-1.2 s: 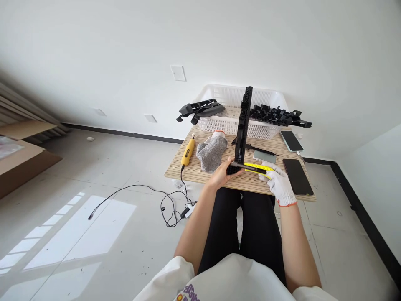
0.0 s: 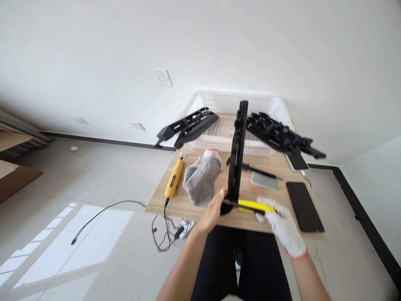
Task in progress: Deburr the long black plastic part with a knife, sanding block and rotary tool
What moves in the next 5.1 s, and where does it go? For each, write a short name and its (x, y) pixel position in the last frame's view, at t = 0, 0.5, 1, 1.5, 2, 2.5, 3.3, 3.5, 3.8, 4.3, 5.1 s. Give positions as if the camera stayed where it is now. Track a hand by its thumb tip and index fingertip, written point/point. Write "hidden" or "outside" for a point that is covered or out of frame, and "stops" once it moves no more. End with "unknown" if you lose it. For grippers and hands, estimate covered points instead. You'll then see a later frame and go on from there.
long black plastic part: (237, 157) (237, 156) (233, 152) (225, 149) (225, 151) (225, 151) (238, 157) (245, 155) (244, 151) (240, 149) (243, 147)
yellow utility knife: (253, 207) (251, 210) (254, 203) (254, 202) (253, 204) (253, 204) (260, 199) (261, 197) (258, 198) (253, 200) (254, 199)
left hand: (224, 191)/(233, 191) (225, 186)/(236, 188) (223, 189)/(229, 185) (220, 185)/(226, 184) (229, 192)/(226, 189) (231, 190)/(227, 187) (237, 204)/(236, 188) (236, 201)/(234, 181) (231, 189)/(232, 178) (225, 189)/(229, 179) (223, 189)/(230, 188)
right hand: (265, 214)/(258, 202) (263, 210)/(251, 206) (266, 213)/(258, 197) (265, 211)/(259, 195) (265, 213)/(258, 196) (260, 215)/(257, 197) (269, 214)/(266, 192) (271, 209)/(266, 193) (272, 205)/(266, 200) (269, 204)/(265, 199) (255, 211)/(255, 199)

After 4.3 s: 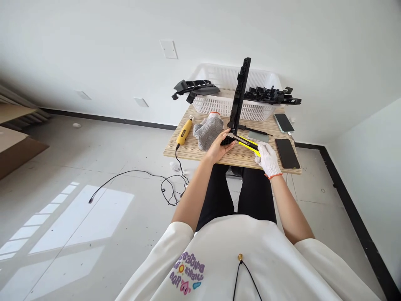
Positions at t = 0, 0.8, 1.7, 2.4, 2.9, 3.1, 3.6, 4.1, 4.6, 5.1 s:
long black plastic part: (238, 101) (241, 103) (239, 96) (238, 96) (236, 99) (237, 101) (242, 103) (244, 103) (232, 102) (230, 105)
left hand: (226, 135)/(229, 129) (224, 133)/(230, 137) (223, 131)/(230, 135) (223, 133)/(230, 135) (221, 131)/(229, 135) (220, 133)/(230, 136) (226, 132)/(231, 136) (234, 137)/(229, 140) (232, 136)/(226, 140) (229, 137)/(225, 142)
right hand: (258, 144)/(256, 145) (249, 151)/(249, 147) (249, 152)/(248, 149) (249, 153)/(248, 150) (250, 154)/(250, 150) (250, 153)/(250, 148) (248, 151)/(246, 147) (251, 149)/(250, 147) (279, 152)/(294, 149) (277, 150)/(294, 153)

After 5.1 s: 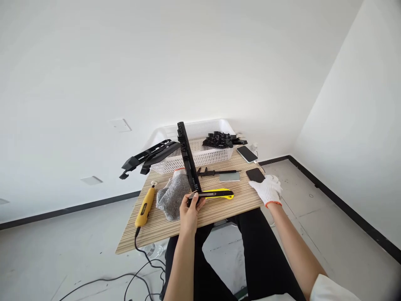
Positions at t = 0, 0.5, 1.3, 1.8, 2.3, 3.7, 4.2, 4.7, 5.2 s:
yellow utility knife: (214, 194) (214, 194) (223, 195) (220, 193) (221, 190) (223, 190) (219, 194) (218, 199) (219, 199)
left hand: (198, 193)/(195, 198) (199, 193)/(196, 198) (192, 192)/(202, 189) (187, 191)/(200, 189) (186, 192)/(196, 189) (191, 192)/(201, 191) stops
right hand: (251, 181)/(266, 178) (230, 193)/(237, 179) (225, 195)/(229, 191) (224, 197)/(226, 191) (223, 199)/(227, 195) (222, 201)/(223, 195) (220, 200)/(220, 194) (219, 203)/(220, 197) (220, 204)/(221, 196)

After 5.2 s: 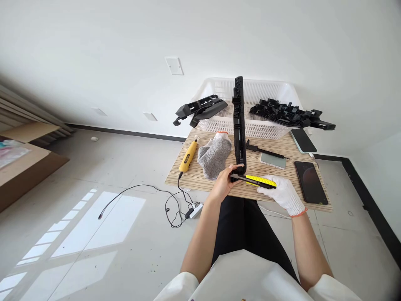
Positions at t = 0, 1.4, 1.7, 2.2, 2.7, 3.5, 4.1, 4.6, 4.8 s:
long black plastic part: (239, 127) (239, 126) (239, 127) (241, 128) (241, 129) (240, 138) (233, 156) (235, 159) (235, 161)
yellow utility knife: (257, 181) (263, 178) (262, 183) (258, 183) (262, 177) (271, 171) (267, 182) stops
left hand: (234, 165)/(242, 166) (235, 167)/(243, 167) (235, 166)/(244, 167) (235, 167)/(244, 167) (237, 168)/(238, 165) (238, 168)/(240, 171) (234, 164)/(237, 172) (238, 171)/(236, 167) (238, 170)/(236, 168)
right hand: (258, 186)/(259, 178) (263, 187)/(264, 178) (263, 188)/(263, 179) (262, 186)/(263, 177) (262, 185)/(262, 176) (270, 178)/(272, 170) (265, 189)/(265, 180) stops

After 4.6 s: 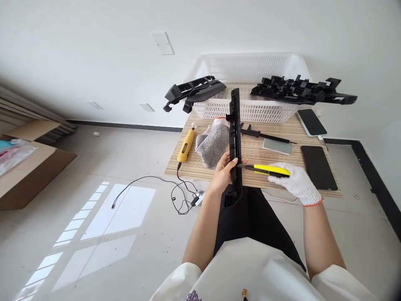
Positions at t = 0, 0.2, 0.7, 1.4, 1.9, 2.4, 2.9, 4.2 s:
long black plastic part: (235, 146) (235, 148) (234, 160) (236, 171) (238, 182) (236, 178) (234, 184) (237, 183)
left hand: (239, 158)/(237, 155) (239, 158)/(237, 156) (240, 158)/(237, 156) (238, 156)/(237, 159) (238, 156)/(238, 161) (237, 156)/(239, 159) (236, 156)/(237, 158) (239, 133)/(238, 153)

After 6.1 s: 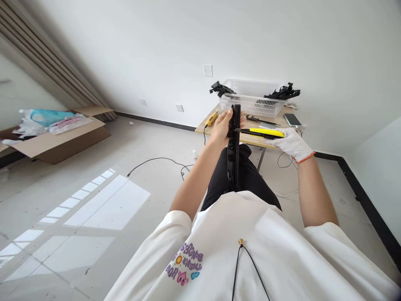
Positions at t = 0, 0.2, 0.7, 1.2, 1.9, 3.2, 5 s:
long black plastic part: (234, 150) (234, 150) (236, 152) (236, 143) (235, 132) (244, 145) (245, 148)
yellow utility knife: (264, 124) (264, 129) (259, 129) (250, 110) (246, 110) stops
left hand: (233, 107)/(237, 111) (234, 108)/(238, 112) (233, 126)/(244, 133) unknown

